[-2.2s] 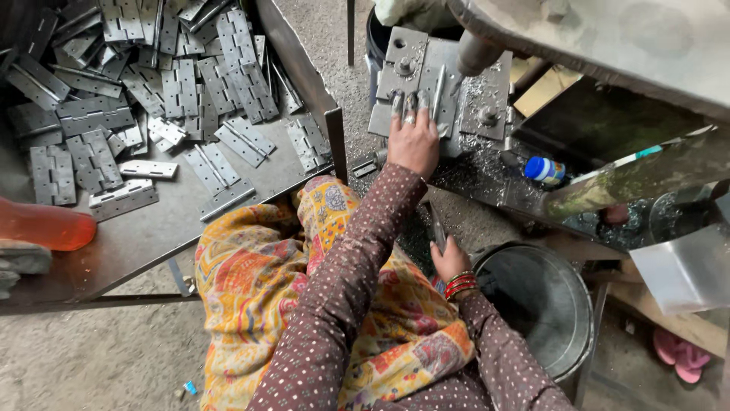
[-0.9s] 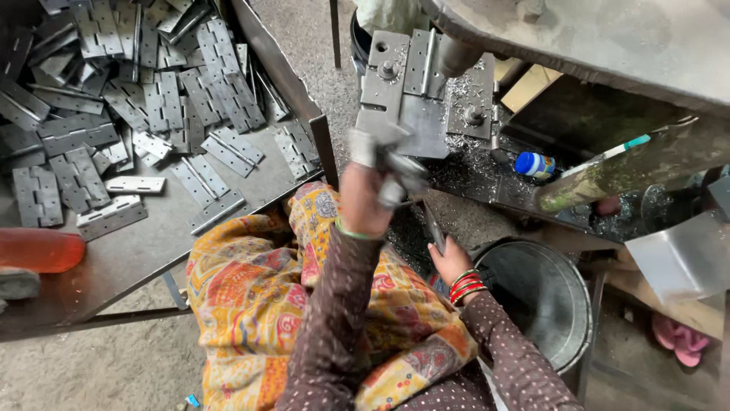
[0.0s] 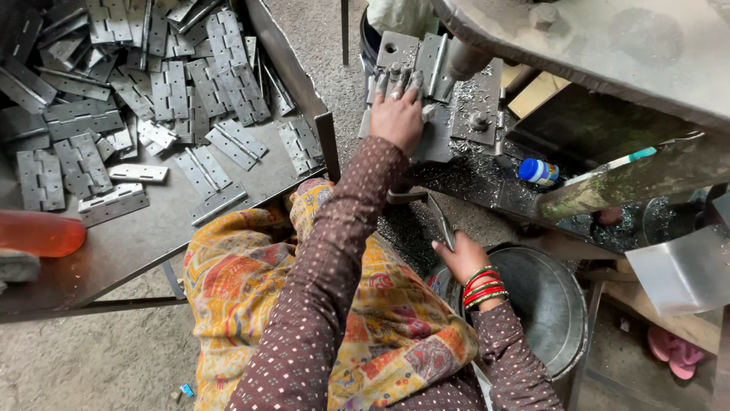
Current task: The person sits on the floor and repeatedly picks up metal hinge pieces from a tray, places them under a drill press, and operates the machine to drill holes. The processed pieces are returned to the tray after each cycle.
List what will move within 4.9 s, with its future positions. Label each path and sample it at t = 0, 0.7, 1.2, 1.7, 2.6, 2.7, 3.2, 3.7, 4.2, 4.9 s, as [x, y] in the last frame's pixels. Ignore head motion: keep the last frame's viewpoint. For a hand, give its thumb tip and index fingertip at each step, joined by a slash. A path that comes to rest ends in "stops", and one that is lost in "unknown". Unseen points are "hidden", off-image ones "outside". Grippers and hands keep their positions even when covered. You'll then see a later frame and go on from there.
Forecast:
steel butt hinge: [436, 67] [436, 72] [438, 147] [409, 109] [429, 119] [433, 118] [428, 106] [431, 101] [431, 86] [430, 67]
left hand: [422, 112]/[415, 107] [418, 107]/[417, 103] [421, 179]/[425, 160] [444, 127]/[445, 108] [423, 144]/[416, 133] [424, 144]/[418, 131] [423, 129]/[417, 120] [421, 134]/[418, 128] [424, 125]/[422, 117] [422, 125]/[425, 118]
right hand: [435, 244]/[454, 248] [429, 246]/[442, 250] [440, 236]/[462, 239] [439, 240]/[457, 243] [429, 241]/[443, 242] [427, 242]/[440, 242] [432, 244]/[448, 247] [436, 248]/[454, 251] [428, 246]/[440, 247] [432, 242]/[443, 244]

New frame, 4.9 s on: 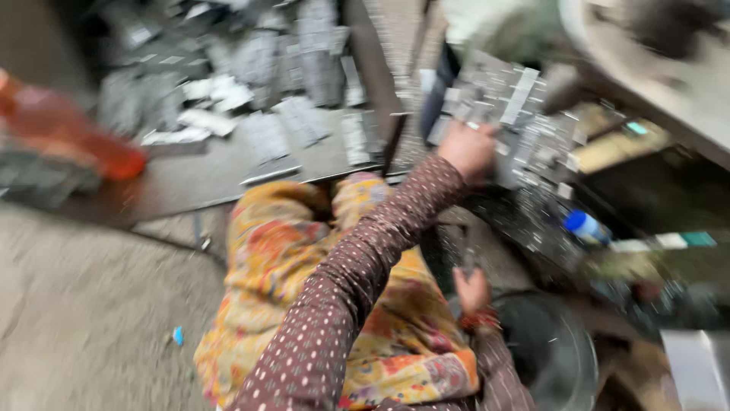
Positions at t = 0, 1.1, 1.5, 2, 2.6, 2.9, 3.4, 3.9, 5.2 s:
steel butt hinge: hidden hidden [167, 126] [163, 114] [166, 112] [156, 117] [269, 112] [367, 118] [489, 170]
metal drill press lever handle: [468, 260] [504, 254] [503, 252] [507, 255] [499, 255] [491, 254] [476, 258] [473, 261] [470, 258]
right hand: [455, 267]/[464, 273] [481, 258]/[486, 257] [480, 262]/[488, 267] [479, 264]/[487, 267] [480, 259]/[488, 264] [472, 255]/[483, 259] [460, 267]/[476, 275] [460, 268]/[480, 270] [455, 268]/[474, 276]

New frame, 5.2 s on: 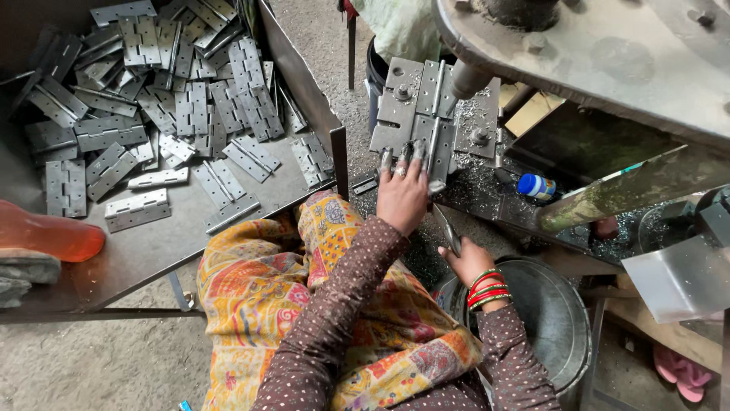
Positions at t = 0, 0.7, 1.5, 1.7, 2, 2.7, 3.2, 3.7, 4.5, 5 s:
steel butt hinge: [432, 147] [432, 136] [434, 122] [433, 120] [435, 122] [439, 96] [442, 95] [439, 162] [417, 126] [434, 135]
metal drill press lever handle: [452, 237] [445, 244] [453, 238] [435, 248] [446, 248] [451, 238] [439, 251] [461, 238] [456, 234] [442, 245]
left hand: [420, 183]/[418, 167] [425, 169]/[422, 159] [425, 156]/[423, 150] [426, 150]/[423, 144] [426, 149]/[423, 145] [422, 133]/[424, 131] [430, 120]/[429, 121] [429, 188]/[434, 174] [421, 152]/[400, 132] [426, 162]/[422, 153]
right hand: [440, 250]/[460, 253] [436, 252]/[451, 257] [443, 254]/[463, 258] [430, 255]/[444, 257] [438, 255]/[452, 257] [440, 254]/[459, 257] [430, 256]/[444, 262] [465, 229]/[473, 226] [456, 233]/[464, 231] [434, 252]/[450, 255]

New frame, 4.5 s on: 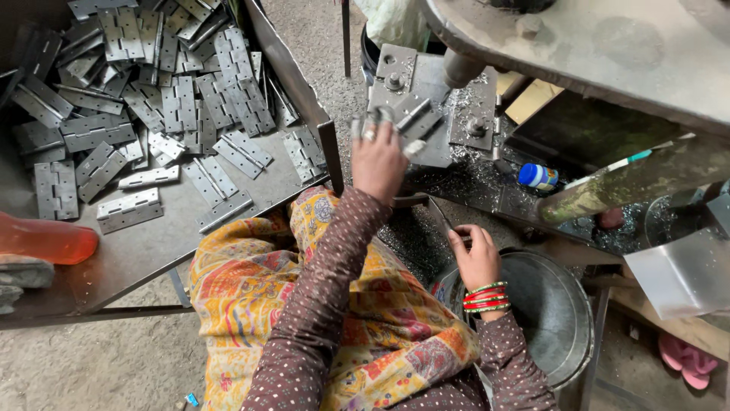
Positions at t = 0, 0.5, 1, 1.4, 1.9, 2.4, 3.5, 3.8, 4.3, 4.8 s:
steel butt hinge: [408, 121] [427, 130] [428, 114] [427, 111] [433, 97] [432, 86] [427, 68] stops
metal drill press lever handle: [452, 233] [441, 242] [450, 233] [436, 242] [435, 243] [449, 238] [449, 224] [456, 220] stops
left hand: [413, 149]/[390, 128] [419, 158]/[414, 149] [422, 145]/[417, 133] [417, 148]/[415, 139] [423, 131]/[419, 124] [419, 124]/[419, 121] [202, 174]/[187, 162] [194, 164]/[189, 149] [191, 156]/[184, 139] [195, 154]/[169, 150]
right hand: [452, 232]/[460, 229] [432, 249]/[449, 251] [439, 252]/[457, 253] [429, 251]/[442, 252] [429, 253]/[444, 255] [442, 253]/[459, 257] [436, 237]/[447, 242] [443, 234]/[453, 239] stops

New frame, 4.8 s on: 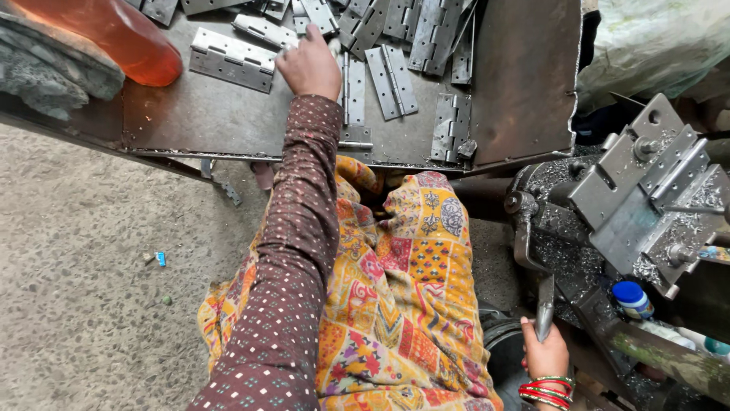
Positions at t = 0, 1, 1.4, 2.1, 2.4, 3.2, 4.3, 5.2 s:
steel butt hinge: [350, 91] [359, 76] [471, 85] [559, 202] [634, 255] [650, 257] [653, 243] [671, 221]
metal drill press lever handle: [543, 319] [541, 315] [526, 316] [522, 322] [523, 319] [526, 323] [516, 315] [508, 322]
left hand: [334, 50]/[310, 24] [359, 96]/[340, 77] [426, 112]/[409, 72] [517, 174]/[511, 148] [571, 228]/[578, 198] [608, 263]/[596, 235] [591, 250]/[592, 232] [616, 227]/[617, 212]
right hand: [524, 320]/[526, 327] [519, 316]/[522, 323] [505, 317]/[514, 322] [502, 321]/[512, 323] [502, 322]/[510, 326] [507, 324]/[517, 325] [500, 320]/[511, 330] [496, 320]/[499, 329]

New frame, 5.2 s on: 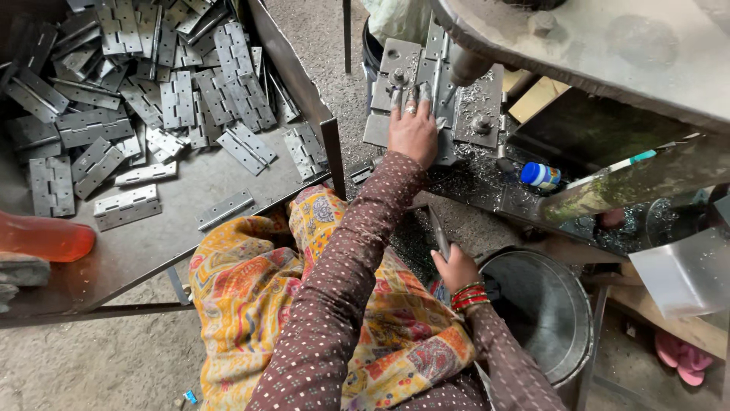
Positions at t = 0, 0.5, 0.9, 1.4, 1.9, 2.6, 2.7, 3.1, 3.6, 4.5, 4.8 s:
steel butt hinge: [435, 94] [432, 88] [431, 92] [435, 77] [436, 133] [406, 118] [416, 118] [435, 128] [434, 124] [435, 96] [436, 86]
metal drill press lever handle: [443, 242] [447, 229] [435, 242] [431, 243] [456, 226] [454, 223] [454, 225] [455, 223] [435, 239] [451, 230] [434, 236]
left hand: [429, 122]/[427, 112] [426, 125]/[424, 118] [423, 130]/[422, 125] [423, 108]/[423, 110] [424, 175]/[427, 159] [432, 137]/[428, 121] [429, 132]/[404, 100] [439, 154]/[423, 146] [423, 150]/[417, 139] [427, 134]/[424, 125] [428, 124]/[425, 114]
right hand: [434, 247]/[448, 253] [437, 244]/[454, 247] [429, 249]/[442, 253] [426, 249]/[439, 251] [463, 221]/[480, 211] [461, 228]/[472, 217] [461, 230]/[470, 219] [455, 230]/[469, 220] [427, 250]/[443, 243] [442, 253]/[459, 252] [425, 246]/[439, 246]

